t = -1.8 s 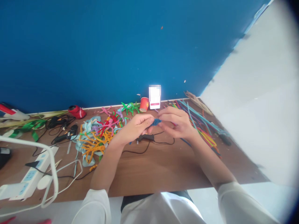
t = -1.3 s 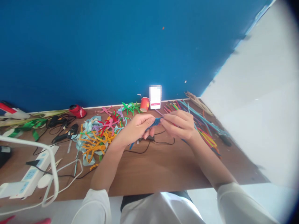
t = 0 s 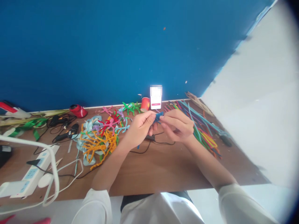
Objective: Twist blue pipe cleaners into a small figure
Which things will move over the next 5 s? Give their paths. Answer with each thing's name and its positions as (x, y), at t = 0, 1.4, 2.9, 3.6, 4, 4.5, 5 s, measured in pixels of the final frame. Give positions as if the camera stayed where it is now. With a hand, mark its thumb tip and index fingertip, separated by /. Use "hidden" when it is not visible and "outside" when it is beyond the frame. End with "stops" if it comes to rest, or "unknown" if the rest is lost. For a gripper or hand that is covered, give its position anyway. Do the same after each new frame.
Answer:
twisted blue pipe cleaner figure: (157, 118) (153, 115) (157, 116) (149, 116) (147, 115) (133, 105) (140, 112)
left hand: (158, 114)/(156, 126) (155, 114)/(150, 126) (162, 119)/(158, 127) (156, 116)/(156, 113) (154, 114)/(152, 110) (140, 106)/(138, 101) (151, 113)/(150, 113)
right hand: (163, 123)/(159, 119) (168, 121)/(173, 112) (162, 117)/(162, 120) (163, 116)/(161, 116) (167, 112)/(166, 114) (168, 110)/(167, 113) (163, 113)/(161, 105)

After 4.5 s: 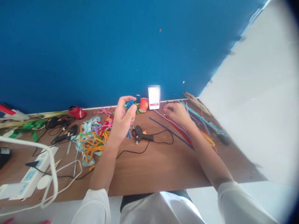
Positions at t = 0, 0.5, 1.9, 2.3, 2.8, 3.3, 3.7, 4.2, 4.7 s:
twisted blue pipe cleaner figure: (130, 106) (138, 113) (145, 114) (144, 112) (149, 114) (145, 111) (142, 112) (146, 116) (152, 120)
left hand: (137, 106)/(136, 102) (148, 113)/(147, 113) (156, 113)/(154, 113) (151, 110)/(150, 114) (161, 114)/(160, 113) (152, 110)/(149, 117) (150, 114)/(148, 115) (157, 117)/(156, 114) (167, 121)/(161, 122)
right hand: (165, 110)/(165, 113) (160, 113)/(158, 105) (170, 101)/(157, 100) (174, 98)/(166, 96) (171, 99)/(157, 101) (172, 99)/(162, 99) (170, 104)/(165, 103) (174, 99)/(163, 104) (169, 102)/(158, 108)

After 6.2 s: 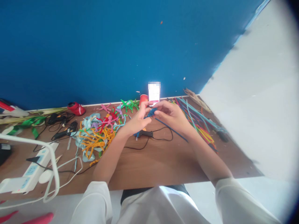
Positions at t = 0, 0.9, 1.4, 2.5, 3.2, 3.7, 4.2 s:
twisted blue pipe cleaner figure: (150, 114) (155, 111) (153, 109) stops
left hand: (150, 121)/(154, 106) (152, 112)/(151, 116) (151, 111)/(151, 115) (154, 111)/(157, 110) (153, 111)/(154, 114) (154, 111)/(157, 113) (155, 111)/(158, 108)
right hand: (155, 113)/(153, 109) (157, 113)/(158, 115) (157, 111)/(155, 109) (157, 111)/(155, 112) (156, 110)/(153, 106) (160, 111)/(153, 107) (159, 108)/(155, 105)

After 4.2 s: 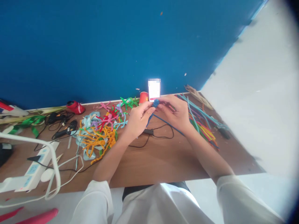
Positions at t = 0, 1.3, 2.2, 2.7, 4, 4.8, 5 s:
twisted blue pipe cleaner figure: (155, 105) (160, 114) (143, 96) (137, 98) (161, 100) (161, 103) (169, 119)
long blue pipe cleaner: (172, 127) (172, 127) (156, 116) (155, 109) (173, 104) (164, 108) (165, 115)
left hand: (155, 108)/(159, 106) (162, 112)/(162, 110) (147, 101)/(146, 104) (139, 101)/(137, 106) (159, 106)/(159, 108) (156, 103)/(158, 114) (166, 118)/(161, 129)
right hand: (160, 106)/(155, 102) (160, 109)/(156, 100) (161, 117)/(160, 118) (160, 111)/(156, 109) (167, 103)/(167, 108) (164, 109)/(164, 115) (166, 114)/(168, 116)

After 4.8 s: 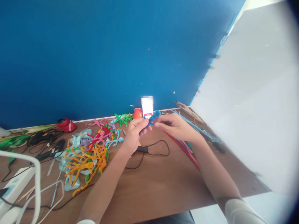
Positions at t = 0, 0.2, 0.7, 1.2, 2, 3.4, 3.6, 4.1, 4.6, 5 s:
twisted blue pipe cleaner figure: (152, 119) (161, 135) (153, 129) (147, 119) (155, 126) (158, 118) (160, 119) (166, 122) (170, 121) (172, 120)
long blue pipe cleaner: (155, 123) (157, 131) (165, 125) (163, 124) (168, 118) hidden hidden hidden hidden hidden
left hand: (148, 119)/(150, 130) (157, 133)/(154, 145) (158, 132)/(158, 132) (153, 123)/(155, 122) (152, 132)/(155, 135) (155, 123)/(151, 132) (157, 125)/(154, 132) (157, 128)/(152, 138) (159, 131)/(149, 139) (160, 131)/(150, 140)
right hand: (155, 124)/(156, 131) (157, 130)/(160, 132) (160, 125)/(160, 129) (157, 125)/(152, 126) (164, 118)/(161, 121) (159, 126)/(157, 125) (157, 127)/(157, 122) (157, 132)/(159, 126) (159, 129)/(165, 124) (161, 126)/(168, 123)

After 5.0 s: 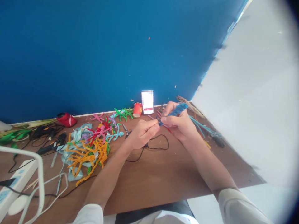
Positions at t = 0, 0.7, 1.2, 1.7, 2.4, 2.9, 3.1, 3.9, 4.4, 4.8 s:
twisted blue pipe cleaner figure: (172, 114) (176, 117) (190, 107) (163, 106) (150, 106) (146, 107) (144, 106) (141, 102) (142, 103) (147, 103)
left hand: (159, 126)/(149, 134) (161, 129)/(153, 138) (149, 115)/(149, 123) (161, 120)/(155, 120) (157, 114)/(152, 111) (152, 116)/(150, 114) (151, 114)/(152, 110) (147, 105)/(146, 105) (148, 105)/(145, 109) (155, 107)/(153, 106)
right hand: (160, 120)/(167, 117) (161, 123)/(169, 120) (186, 108)/(191, 104) (158, 112)/(161, 114) (156, 113)/(157, 116) (153, 113)/(151, 115) (150, 114)/(150, 120) (152, 112)/(151, 112) (157, 113)/(147, 108) (154, 106)/(158, 114)

